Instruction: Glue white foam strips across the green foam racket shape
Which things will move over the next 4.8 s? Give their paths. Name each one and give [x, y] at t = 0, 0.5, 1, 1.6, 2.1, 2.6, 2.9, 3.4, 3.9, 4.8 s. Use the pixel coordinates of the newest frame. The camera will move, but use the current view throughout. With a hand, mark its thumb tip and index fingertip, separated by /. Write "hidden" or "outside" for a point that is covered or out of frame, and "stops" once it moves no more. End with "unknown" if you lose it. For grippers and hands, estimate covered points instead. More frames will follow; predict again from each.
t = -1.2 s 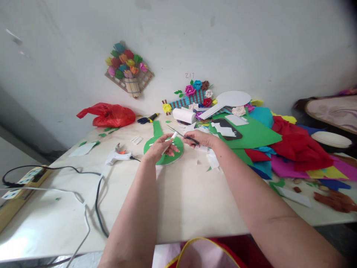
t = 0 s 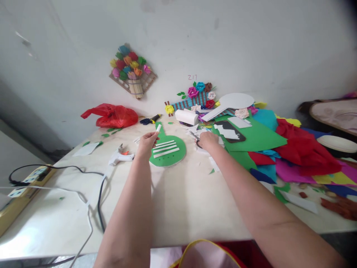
short white foam strip: [158, 130] [165, 135] [162, 137] stops
left hand: [160, 133]/[158, 135] [162, 138]/[159, 135] [157, 133]/[157, 133] [152, 141]/[151, 139] [152, 141]/[151, 139] [151, 143]/[152, 140] stops
right hand: [198, 142]/[200, 139] [173, 135]/[170, 130] [168, 137]/[168, 137] [170, 138]/[170, 137] stops

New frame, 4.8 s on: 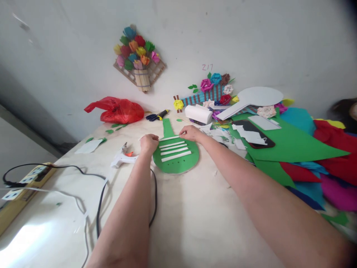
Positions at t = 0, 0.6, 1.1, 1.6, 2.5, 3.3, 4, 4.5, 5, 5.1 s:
right hand: [181, 137]/[180, 136] [181, 135]/[180, 135] [180, 137]/[180, 136] [181, 133]/[182, 134] [183, 142]/[182, 141] [184, 140]/[183, 139] [183, 141]/[181, 140] [184, 140]/[183, 139] [185, 146]/[183, 145] [185, 146]/[183, 145]

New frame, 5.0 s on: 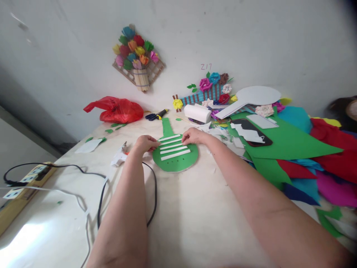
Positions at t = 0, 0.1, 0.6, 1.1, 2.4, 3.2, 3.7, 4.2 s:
left hand: [162, 144]/[157, 143] [162, 144]/[157, 143] [161, 143]/[156, 141] [165, 145]/[161, 144] [171, 147]/[170, 146] [170, 147]/[169, 145] [170, 146]/[168, 144] [159, 140]/[157, 141]
right hand: [185, 145]/[182, 144] [184, 145]/[182, 144] [184, 144]/[182, 143] [183, 145]/[182, 144] [186, 134]/[186, 135] [186, 134]/[186, 135] [186, 134]/[186, 135] [186, 137]/[187, 138]

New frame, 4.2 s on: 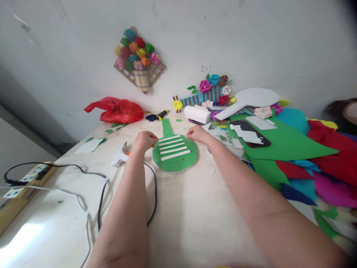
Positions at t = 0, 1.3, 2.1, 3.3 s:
left hand: [159, 141]/[157, 141] [164, 149]/[159, 147] [162, 145]/[157, 144] [168, 147]/[167, 147]
right hand: [186, 137]/[187, 138] [185, 143]/[186, 144] [184, 142]/[190, 143] [190, 147]/[192, 149]

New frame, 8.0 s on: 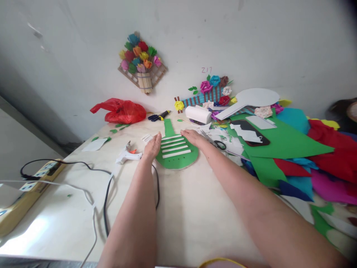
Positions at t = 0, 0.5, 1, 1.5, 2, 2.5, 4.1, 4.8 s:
right hand: [181, 131]/[181, 137] [185, 127]/[183, 133] [187, 129]/[187, 134] [186, 130]/[186, 134] [185, 131]/[185, 135] [185, 132]/[184, 136] [173, 131]/[174, 137] [136, 159]/[135, 155]

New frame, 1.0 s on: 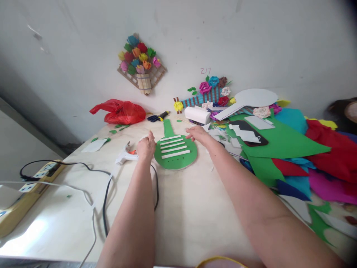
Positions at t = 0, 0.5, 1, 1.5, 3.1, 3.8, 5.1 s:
white hot glue gun: [127, 156] [127, 156] [127, 156] [127, 156] [127, 156] [129, 156] [191, 115]
right hand: [186, 130]/[186, 134] [185, 131]/[185, 134] [184, 132]/[184, 135] [184, 132]/[184, 136] [172, 132]/[174, 138] [135, 160]/[134, 155] [178, 121]/[179, 123]

